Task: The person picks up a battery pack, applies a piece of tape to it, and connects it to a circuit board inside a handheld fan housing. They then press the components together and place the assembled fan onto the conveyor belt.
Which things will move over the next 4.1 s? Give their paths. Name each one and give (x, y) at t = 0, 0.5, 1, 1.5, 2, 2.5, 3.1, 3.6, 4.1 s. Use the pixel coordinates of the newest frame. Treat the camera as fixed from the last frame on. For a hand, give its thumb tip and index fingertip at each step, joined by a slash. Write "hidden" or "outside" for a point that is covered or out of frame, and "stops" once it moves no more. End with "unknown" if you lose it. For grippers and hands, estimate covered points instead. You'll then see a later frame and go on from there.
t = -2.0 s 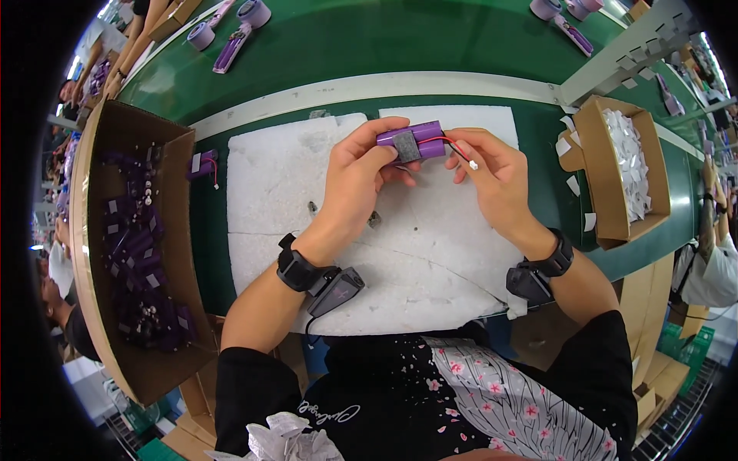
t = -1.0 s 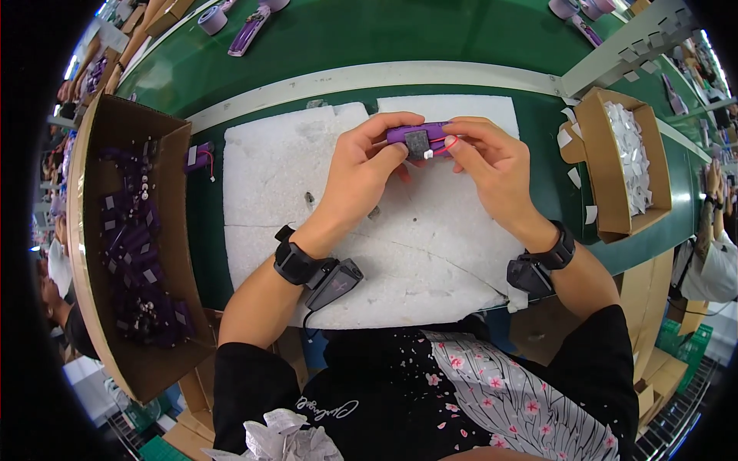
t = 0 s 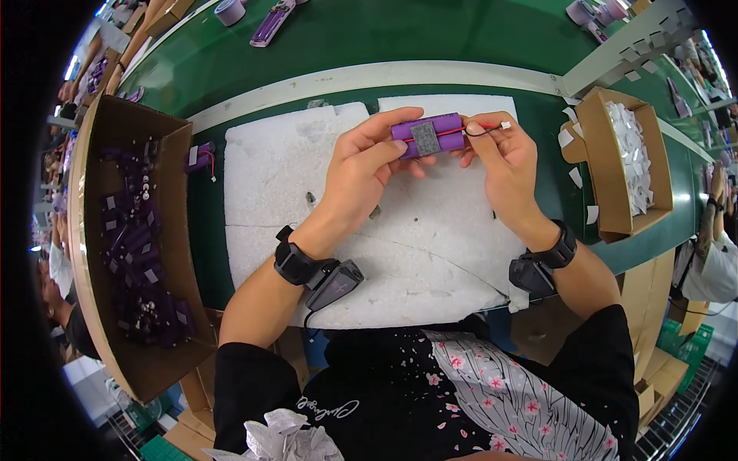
purple battery pack: (428, 136) (424, 137) (458, 161) (451, 199) (443, 210) (477, 183) (465, 189) (477, 194) (479, 184)
lilac handheld fan housing: (231, 10) (231, 10) (231, 10) (231, 10) outside (422, 192) (426, 178) (440, 171) (432, 170)
left hand: (400, 145)/(422, 113) (395, 145)/(417, 114) (425, 167)/(441, 144) (266, 23)/(238, 16) (265, 3)/outside (366, 124)/(412, 122) (413, 195)/(411, 168) (419, 192)/(419, 174) (415, 182)/(407, 172)
right hand: (473, 127)/(466, 122) (470, 136)/(458, 122) (478, 115)/(455, 115) (438, 146)/(424, 161) (419, 161)/(414, 183) (450, 123)/(436, 133) (437, 186)/(428, 153) (443, 189)/(436, 170) (440, 174)/(442, 157)

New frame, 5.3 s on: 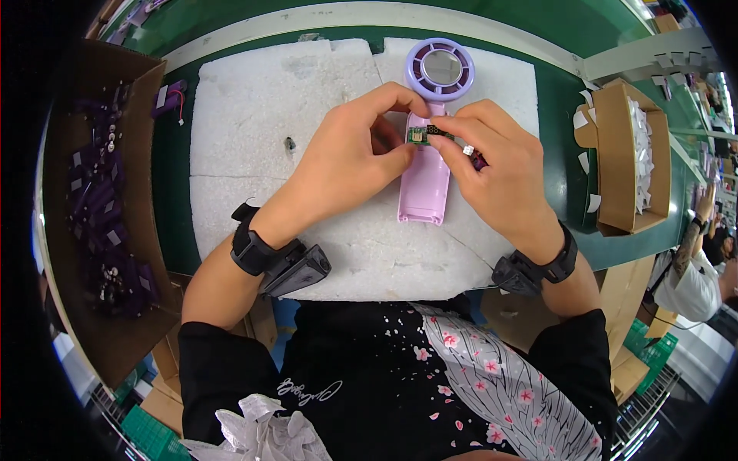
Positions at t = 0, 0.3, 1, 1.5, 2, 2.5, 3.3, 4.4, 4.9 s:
purple battery pack: (477, 161) (477, 164) (494, 170) (482, 153) (470, 155) (472, 164) (467, 175) (466, 169) (474, 170)
lilac handheld fan housing: (431, 127) (428, 127) (433, 130) (416, 111) (426, 114) (426, 117) (425, 118) (426, 116) (432, 125)
left hand: (411, 150)/(420, 119) (413, 150)/(421, 120) (409, 141)/(437, 128) (408, 126)/(425, 102) (425, 134)/(437, 113) (406, 147)/(434, 116) (405, 148)/(435, 114) (413, 145)/(433, 115) (413, 152)/(435, 126)
right hand: (439, 141)/(442, 125) (440, 141)/(440, 123) (458, 147)/(470, 139) (466, 119)/(468, 138) (440, 147)/(445, 145) (443, 158)/(443, 153) (445, 160)/(450, 161) (443, 156)/(442, 150) (445, 152)/(440, 118)

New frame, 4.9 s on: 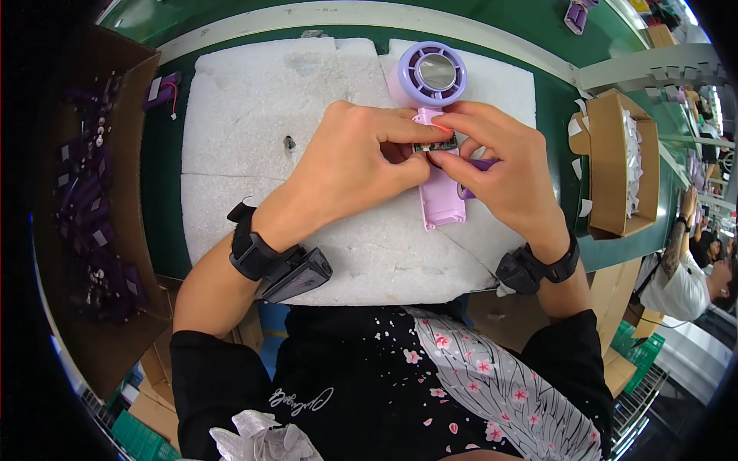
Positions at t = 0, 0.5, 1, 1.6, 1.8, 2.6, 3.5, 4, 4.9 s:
purple battery pack: (475, 175) (459, 182) (473, 152) (494, 138) (493, 139) (429, 154) (432, 152) (451, 152) (444, 155)
lilac handheld fan housing: (436, 129) (431, 123) (420, 106) (415, 98) (418, 99) (410, 93) (418, 95) (428, 97) (422, 98)
left hand: (416, 156)/(438, 131) (412, 149)/(437, 126) (402, 132)/(427, 105) (405, 122)/(418, 92) (410, 123)/(420, 94) (404, 109)/(419, 90) (405, 114)/(420, 91) (421, 144)/(425, 100) (416, 136)/(425, 91)
right hand: (446, 157)/(443, 122) (442, 157)/(445, 119) (457, 179)/(450, 135) (536, 190)/(459, 103) (530, 184)/(461, 98) (450, 188)/(428, 130) (452, 184)/(458, 156) (467, 186)/(478, 149) (465, 187)/(481, 156)

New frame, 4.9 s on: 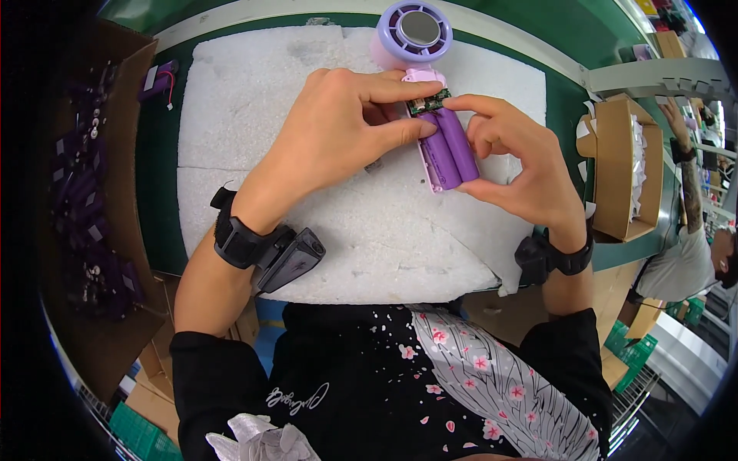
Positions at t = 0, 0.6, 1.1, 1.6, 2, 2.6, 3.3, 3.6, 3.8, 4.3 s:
purple battery pack: (447, 149) (445, 146) (445, 147) (455, 162) (468, 150) outside stops
lilac handheld fan housing: (427, 90) (428, 91) (429, 94) (442, 105) (457, 95) outside stops
purple battery pack: (158, 80) (158, 80) (158, 80) (158, 80) (158, 80) (169, 81) (173, 78) (167, 84) (169, 87) (202, 42)
left hand: (422, 131)/(434, 85) (431, 144)/(434, 94) (429, 144)/(436, 95) (434, 150)/(447, 106) (447, 129)/(464, 92) (177, 89)/(188, 55) (165, 74)/(169, 61) (172, 80)/(171, 66) (172, 90)/(171, 77) (249, 41)/(225, 10)
right hand: (470, 185)/(488, 155) (461, 183)/(482, 148) (446, 157)/(451, 122) (459, 154)/(463, 141) (466, 188)/(463, 126) (441, 86)/(441, 58) (419, 74)/(423, 63) (423, 73)/(425, 62) (428, 73)/(429, 62) (423, 85)/(419, 76)

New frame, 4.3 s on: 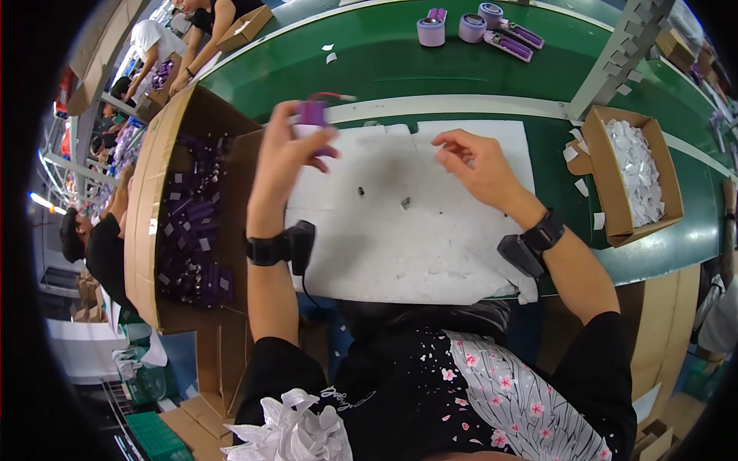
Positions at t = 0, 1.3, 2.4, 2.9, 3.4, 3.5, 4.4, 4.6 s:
purple battery pack: (311, 127) (420, 139) (426, 137) stops
white tape backing paper: hidden (411, 133) (426, 143) stops
left hand: (333, 132)/(316, 112) (411, 155)/(432, 131) (432, 157)/(440, 120) (441, 167)/(444, 125) (444, 171)/(447, 128) (444, 170)/(448, 127) (444, 171)/(442, 121) (444, 174)/(443, 123)
right hand: (444, 155)/(442, 150) (465, 142)/(464, 140) (442, 165)/(446, 166) (445, 167)/(450, 170) (449, 169)/(449, 181) (450, 167)/(450, 180) (448, 162)/(448, 176) (448, 164)/(446, 174)

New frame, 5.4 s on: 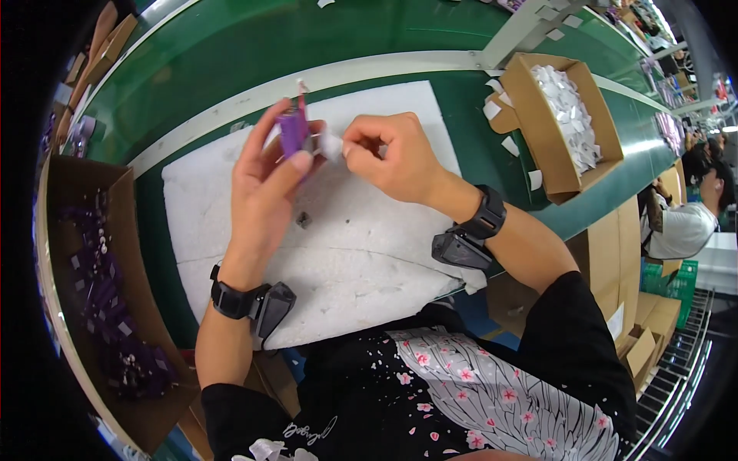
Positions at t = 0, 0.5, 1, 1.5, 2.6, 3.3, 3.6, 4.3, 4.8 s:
purple battery pack: (294, 133) (299, 139) (326, 143) (317, 136) (314, 136) (313, 137) (313, 139) (328, 140) (350, 141)
left hand: (306, 156)/(292, 102) (273, 138)/(295, 110) (298, 137)/(321, 121) (291, 148)/(307, 116) (280, 153)/(303, 118) (279, 154)/(302, 118) (278, 155)/(303, 120) (298, 156)/(316, 119) (330, 159)/(335, 121)
right hand: (351, 146)/(352, 149) (521, 53)/(525, 65) (358, 144)/(354, 122) (361, 130)/(359, 118) (357, 129)/(360, 122) (359, 133)/(354, 125) (361, 135)/(354, 127) (360, 130)/(350, 125) (373, 126)/(365, 125)

